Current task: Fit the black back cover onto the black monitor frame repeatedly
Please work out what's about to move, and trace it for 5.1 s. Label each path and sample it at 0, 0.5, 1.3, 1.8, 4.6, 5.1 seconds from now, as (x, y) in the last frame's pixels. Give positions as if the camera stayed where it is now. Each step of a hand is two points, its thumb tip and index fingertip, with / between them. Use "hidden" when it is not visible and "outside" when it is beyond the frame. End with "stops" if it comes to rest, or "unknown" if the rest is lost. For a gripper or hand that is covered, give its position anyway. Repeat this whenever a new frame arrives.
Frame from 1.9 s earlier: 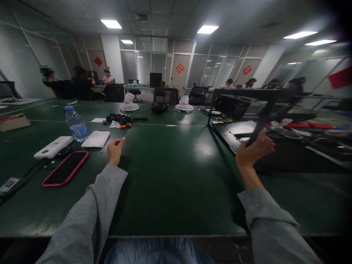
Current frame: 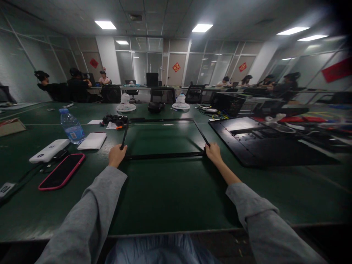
black monitor frame: (164, 138) (165, 143) (165, 143) (165, 143) (145, 90) (153, 93)
black monitor back cover: (262, 140) (262, 140) (262, 140) (262, 140) (259, 138) (207, 138)
left hand: (127, 146)/(126, 148) (128, 148)/(126, 149) (127, 148)/(125, 148) (127, 148)/(125, 148) (127, 136)/(126, 138) (129, 136)/(127, 137)
right hand: (206, 145)/(205, 146) (207, 148)/(207, 145) (207, 148)/(208, 144) (206, 148)/(207, 145) (255, 159)/(285, 160) unknown

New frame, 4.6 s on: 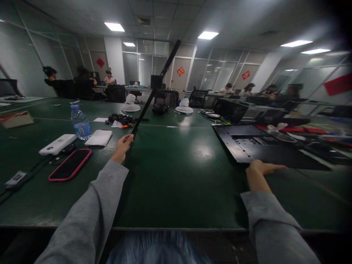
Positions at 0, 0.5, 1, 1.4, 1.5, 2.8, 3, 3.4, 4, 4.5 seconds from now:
black monitor frame: (154, 92) (162, 96) (175, 109) (178, 131) (178, 132) (170, 140) (170, 141) (170, 141) (169, 141) (166, 140)
black monitor back cover: (261, 144) (211, 142) (174, 140) (175, 140) (175, 140) (170, 141) (170, 141) (170, 142) (169, 141) (166, 141)
left hand: (134, 135)/(133, 137) (136, 135)/(133, 136) (141, 139)/(138, 137) (150, 148)/(147, 145) (149, 149)/(147, 146) (132, 143)/(130, 141) (130, 143)/(128, 143) (130, 143)/(129, 143) (130, 143)/(127, 142) (128, 143)/(124, 141)

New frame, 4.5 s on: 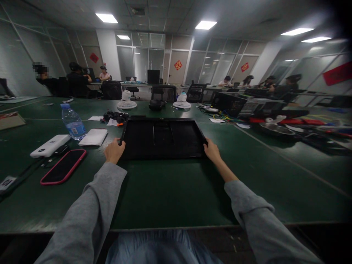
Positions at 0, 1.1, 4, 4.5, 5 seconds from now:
black monitor frame: (163, 137) (164, 137) (233, 134) (258, 139) (258, 125)
black monitor back cover: (163, 138) (164, 138) (231, 137) (256, 141) (256, 140)
left hand: (123, 142)/(120, 140) (144, 145)/(141, 138) (118, 140)/(114, 138) stops
right hand: (205, 144)/(206, 138) (181, 145)/(186, 135) (249, 154)/(268, 153) (275, 167)/(294, 170) (260, 149)/(292, 143)

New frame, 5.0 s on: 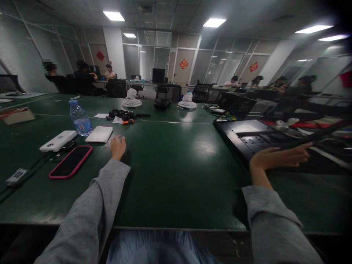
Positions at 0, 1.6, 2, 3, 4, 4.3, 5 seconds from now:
black monitor frame: (269, 128) (168, 139) (169, 141) (170, 142) (170, 140) (169, 140) (174, 120)
left hand: (123, 138)/(120, 136) (129, 140)/(129, 141) (131, 143)/(129, 143) (131, 141)/(131, 138) (146, 152)/(142, 151) (145, 151)/(140, 149) (139, 140)/(136, 140)

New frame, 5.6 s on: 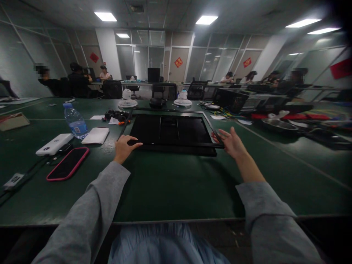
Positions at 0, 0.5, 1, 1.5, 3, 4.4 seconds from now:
black monitor frame: (171, 128) (171, 130) (171, 132) (164, 135) (164, 135) (160, 136)
black monitor back cover: (170, 133) (170, 133) (170, 133) (165, 135) (164, 136) (160, 137)
left hand: (140, 142)/(137, 141) (144, 147)/(142, 144) (137, 140)/(137, 136) (125, 139)/(122, 138) (122, 139)/(122, 139) (114, 139)/(109, 138)
right hand: (225, 128)/(216, 131) (210, 139)/(211, 131) (209, 141)/(210, 134) (205, 142)/(205, 134) (204, 138)/(204, 136) (198, 141)/(198, 135)

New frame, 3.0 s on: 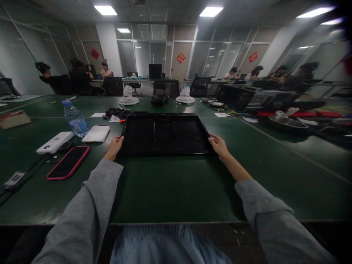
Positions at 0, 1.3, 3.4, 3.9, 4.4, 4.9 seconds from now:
black monitor frame: (166, 133) (162, 135) hidden (204, 111) (184, 117) (182, 118)
black monitor back cover: (166, 134) (162, 136) (265, 135) stops
left hand: (123, 137)/(122, 138) (114, 137)/(109, 136) (117, 138)/(114, 135) (119, 135)/(115, 133) (132, 137)/(127, 129) (133, 137)/(126, 129)

